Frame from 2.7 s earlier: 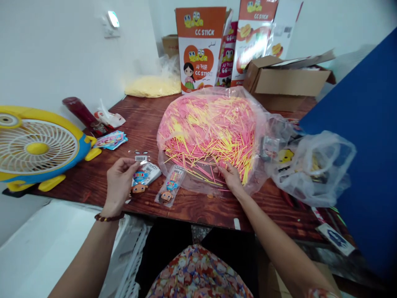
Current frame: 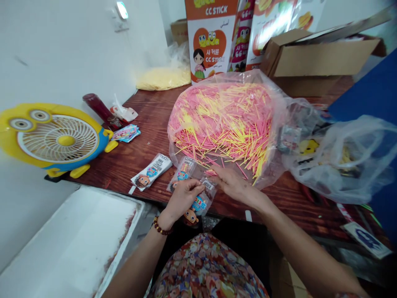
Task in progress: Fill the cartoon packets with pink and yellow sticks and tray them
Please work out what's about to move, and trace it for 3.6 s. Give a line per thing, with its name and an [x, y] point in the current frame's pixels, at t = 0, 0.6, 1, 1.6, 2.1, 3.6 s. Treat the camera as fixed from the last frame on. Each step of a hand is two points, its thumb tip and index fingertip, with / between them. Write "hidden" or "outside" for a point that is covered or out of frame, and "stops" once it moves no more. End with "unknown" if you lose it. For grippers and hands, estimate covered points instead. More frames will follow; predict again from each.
clear cartoon packet: [198, 204] [204, 195] [202, 181] [196, 172] [171, 176] [184, 169]
bunch of pink sticks: [212, 172] [223, 167] [208, 171] [201, 168] [177, 170] hidden
left hand: [206, 186]/[201, 195] [205, 184]/[208, 190] [203, 176]/[204, 177] [192, 168]/[197, 164] [172, 163]/[176, 163] [151, 162]/[149, 164]
right hand: [209, 175]/[211, 179] [223, 159]/[216, 161] [209, 165]/[203, 158] [209, 163]/[207, 167] [187, 161]/[187, 166] [239, 152]/[237, 151]

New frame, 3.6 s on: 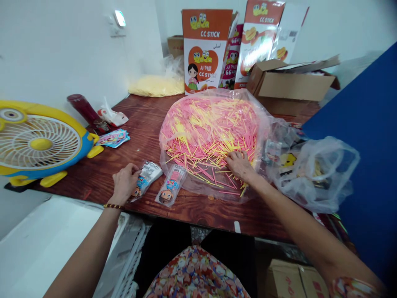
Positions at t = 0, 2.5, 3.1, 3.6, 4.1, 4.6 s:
clear cartoon packet: [143, 180] [181, 209] [187, 204] [186, 205] [189, 206] [191, 213]
bunch of pink and yellow sticks: hidden [228, 169] [230, 168] [226, 164] [222, 171] [222, 179]
left hand: [140, 170]/[138, 172] [183, 191]/[179, 194] [190, 192]/[187, 194] [189, 194]/[186, 195] [191, 194]/[189, 192] [198, 194]/[194, 196]
right hand: [229, 163]/[226, 161] [224, 168]/[222, 167] [227, 172]/[223, 172] [221, 166]/[220, 166] [218, 173]/[215, 172] [217, 180]/[211, 179]

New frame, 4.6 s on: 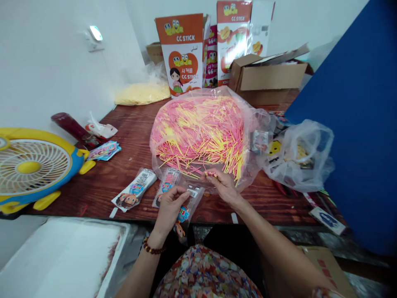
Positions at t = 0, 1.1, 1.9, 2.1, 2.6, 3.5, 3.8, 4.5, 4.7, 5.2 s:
clear cartoon packet: [186, 211] [180, 215] [178, 217] [181, 219] [184, 220] [183, 197] [176, 190] [161, 191] [166, 186] [165, 187]
bunch of pink and yellow sticks: [212, 174] [214, 184] [214, 186] [215, 181] [200, 180] [189, 180] [182, 184] [164, 184] [168, 181] hidden
left hand: [191, 192]/[188, 195] [185, 195]/[183, 200] [181, 197]/[182, 201] [184, 199]/[185, 204] [187, 197]/[191, 205] [185, 181]/[189, 184] [177, 175]/[182, 173] [156, 177]/[159, 175] [161, 184]/[161, 176] [152, 184]/[151, 177]
right hand: [207, 175]/[202, 176] [210, 187]/[203, 189] [208, 190]/[202, 191] [211, 183]/[205, 183] [197, 175]/[193, 175] [190, 177]/[183, 163] [192, 177]/[188, 175] [173, 173]/[174, 177] [176, 171]/[178, 175] [237, 163]/[237, 166]

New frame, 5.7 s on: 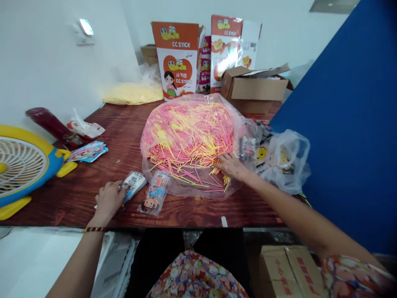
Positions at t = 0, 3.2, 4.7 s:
clear cartoon packet: [126, 189] [177, 212] [184, 209]
left hand: [127, 184]/[122, 182] [175, 200]/[171, 200] [184, 198]/[185, 204]
right hand: [220, 168]/[216, 167] [203, 169]/[201, 170] [201, 167]/[199, 167]

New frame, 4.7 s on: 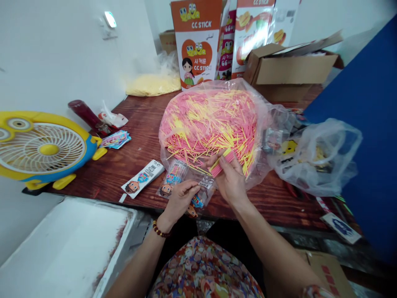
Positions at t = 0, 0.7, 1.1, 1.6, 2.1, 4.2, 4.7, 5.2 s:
clear cartoon packet: [199, 197] [186, 184] [178, 175] [158, 182] [170, 176] stops
bunch of pink and yellow sticks: [222, 163] [196, 172] [191, 169] [169, 175] hidden hidden hidden hidden
left hand: [200, 186]/[201, 193] [194, 173]/[195, 173] [186, 169]/[190, 168] [166, 170]/[169, 170] [162, 178]/[161, 169] [140, 166]/[140, 167] unknown
right hand: [220, 156]/[217, 156] [201, 170]/[192, 158] [201, 161]/[201, 165] [181, 165]/[182, 168] [207, 162]/[207, 165] [219, 155]/[221, 153] [215, 160]/[214, 155] unknown

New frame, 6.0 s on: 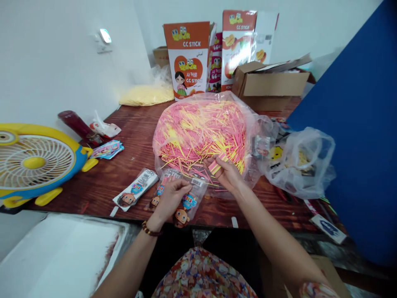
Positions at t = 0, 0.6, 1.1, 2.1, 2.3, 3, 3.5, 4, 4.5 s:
clear cartoon packet: [189, 202] [189, 205] [188, 207] [191, 203] [192, 202] [191, 183] [182, 181] [179, 185] [182, 184]
bunch of pink and yellow sticks: [216, 166] [201, 177] [200, 179] [207, 171] [209, 169] [195, 175] [186, 175] stops
left hand: [191, 186]/[188, 191] [194, 189]/[190, 194] [193, 192]/[190, 199] unknown
right hand: [215, 157]/[213, 157] [198, 180]/[200, 185] [198, 183]/[197, 187] unknown

